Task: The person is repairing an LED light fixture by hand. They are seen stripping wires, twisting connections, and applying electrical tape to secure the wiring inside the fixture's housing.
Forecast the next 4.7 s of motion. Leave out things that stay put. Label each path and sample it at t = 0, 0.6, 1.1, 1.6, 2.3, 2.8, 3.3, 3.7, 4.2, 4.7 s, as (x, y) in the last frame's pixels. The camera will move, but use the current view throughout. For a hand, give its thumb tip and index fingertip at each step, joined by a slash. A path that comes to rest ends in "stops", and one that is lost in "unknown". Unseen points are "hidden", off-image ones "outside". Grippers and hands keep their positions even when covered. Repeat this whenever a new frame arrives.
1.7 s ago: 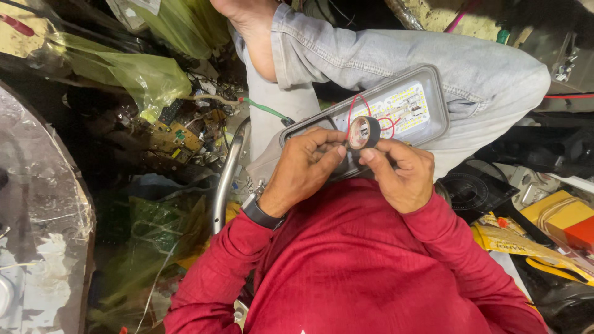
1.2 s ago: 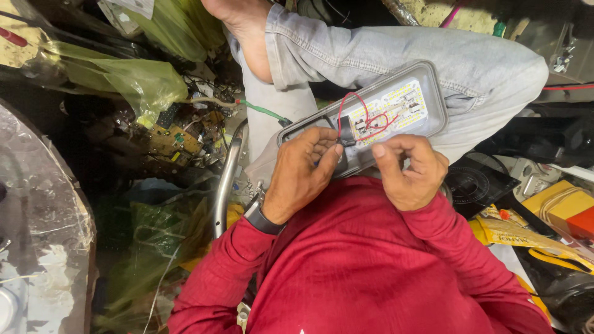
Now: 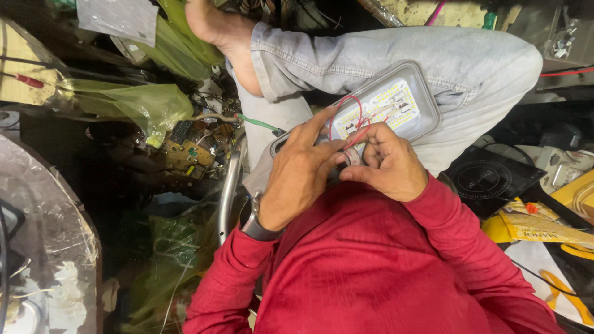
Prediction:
left hand: (341, 160)/(344, 143) (339, 150)/(331, 148) (335, 161)/(332, 153) (341, 166)/(337, 160) (336, 150)/(342, 149) (342, 157)/(337, 156) (351, 167)/(339, 162) (248, 170)/(231, 137) (249, 194)/(243, 161) (248, 194)/(240, 164)
right hand: (343, 174)/(354, 142) (345, 171)/(347, 157) (329, 169)/(342, 157) (339, 170)/(350, 165) (486, 91)/(503, 56) unknown

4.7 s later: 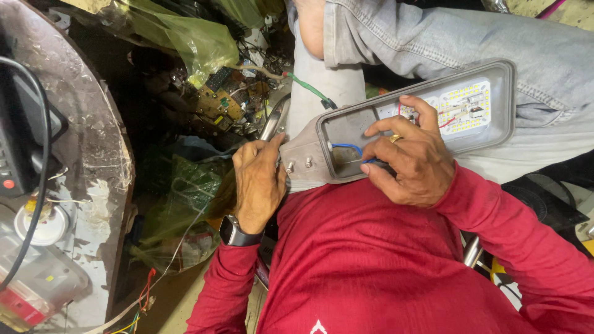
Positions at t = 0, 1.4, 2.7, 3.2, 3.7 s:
blue lead wires: (347, 148) (339, 147) (336, 143) (334, 147) (268, 164)
left hand: (281, 165)/(281, 133) (300, 159)/(295, 137) (279, 164)/(277, 141) (269, 169)/(283, 142) (340, 159)/(358, 135)
right hand: (365, 168)/(371, 160) (355, 150)/(354, 143) (374, 151)/(392, 117) (388, 145)/(391, 129) (367, 153)/(368, 143)

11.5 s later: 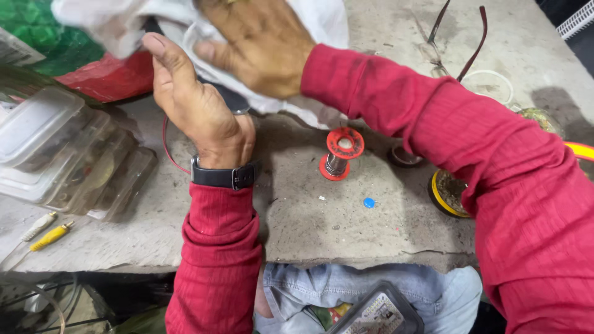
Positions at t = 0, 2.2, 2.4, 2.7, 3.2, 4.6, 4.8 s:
white cloth: (223, 42) (534, 51) (534, 51) (534, 51) (534, 51) hidden hidden
black-framed clear lamp cover: (221, 95) (228, 63) (242, 61) (290, 53) (281, 67) hidden hidden
whitish rubber gasket loop: (488, 82) (488, 82) (488, 82) (357, 85) hidden outside (473, 284)
dark red eyeglasses: (457, 42) (457, 42) (457, 42) (386, 41) (419, 55) hidden hidden
left hand: (149, 46)/(187, 26) (184, 38)/(183, 35) (223, 43)/(216, 44) (288, 71)/(283, 58) (289, 115)/(293, 88) (303, 313)/(284, 287) outside

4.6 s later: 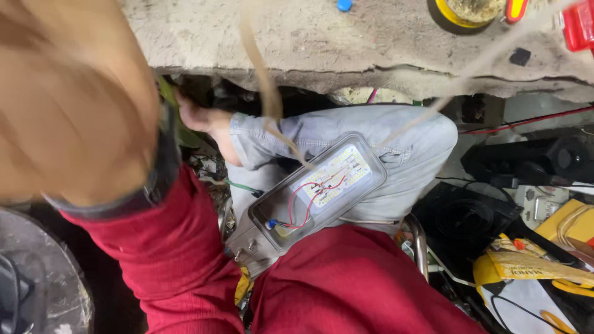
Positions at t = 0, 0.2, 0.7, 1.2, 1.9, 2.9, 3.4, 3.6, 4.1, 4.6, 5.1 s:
grey LED light fixture housing: (314, 193) (314, 193) (314, 193) (314, 193) (339, 175) (349, 170) (346, 165) (347, 165) stops
whitish rubber gasket loop: (371, 111) (441, 110) (391, 193) (349, 217) (337, 216) (338, 202) (331, 180) (331, 181) (321, 181) (314, 178) (317, 174)
left hand: (222, 42)/outside (323, 214)/(331, 158) (286, 256)/(282, 242) (302, 241)/(295, 232) (294, 219)/(289, 216) (316, 168)/(308, 149) (320, 226)/(327, 207) (326, 225)/(331, 209) (288, 231)/(287, 219) (287, 205)/(279, 214) (276, 202)/(269, 201)
right hand: (452, 74)/(460, 69) (448, 93)/(455, 86) (473, 125)/(475, 118) (431, 177)/(441, 174) (381, 170)/(385, 162) (369, 136)/(370, 121) (378, 126)/(378, 119) (378, 127)/(376, 121) (379, 128)/(373, 120) stops

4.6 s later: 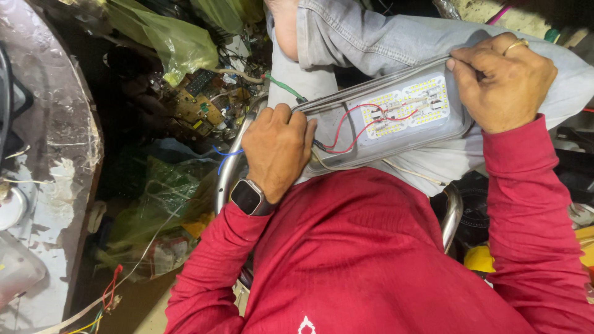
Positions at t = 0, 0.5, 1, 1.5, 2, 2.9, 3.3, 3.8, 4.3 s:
grey LED light fixture housing: (376, 116) (383, 114) (379, 115) (380, 116) (390, 114) (392, 113) (392, 111) (389, 109) (375, 114)
whitish rubber gasket loop: (373, 93) (379, 89) (376, 87) (376, 88) (383, 87) (381, 85) (380, 83) (381, 80) (371, 87)
left hand: (310, 121)/(297, 129) (299, 113)/(290, 108) (300, 113)/(290, 105) (298, 107)/(292, 106) (298, 105)/(291, 104) (299, 106)/(289, 106) (295, 109)/(291, 97) (295, 121)/(311, 102) (297, 119)/(307, 106)
right hand: (463, 71)/(459, 57) (460, 68)/(460, 61) (462, 71)/(462, 60) (459, 73)/(462, 60) (503, 65)/(507, 56) (453, 69)/(462, 69) (462, 68)/(463, 66) (460, 78)/(451, 66) (452, 78)/(444, 68)

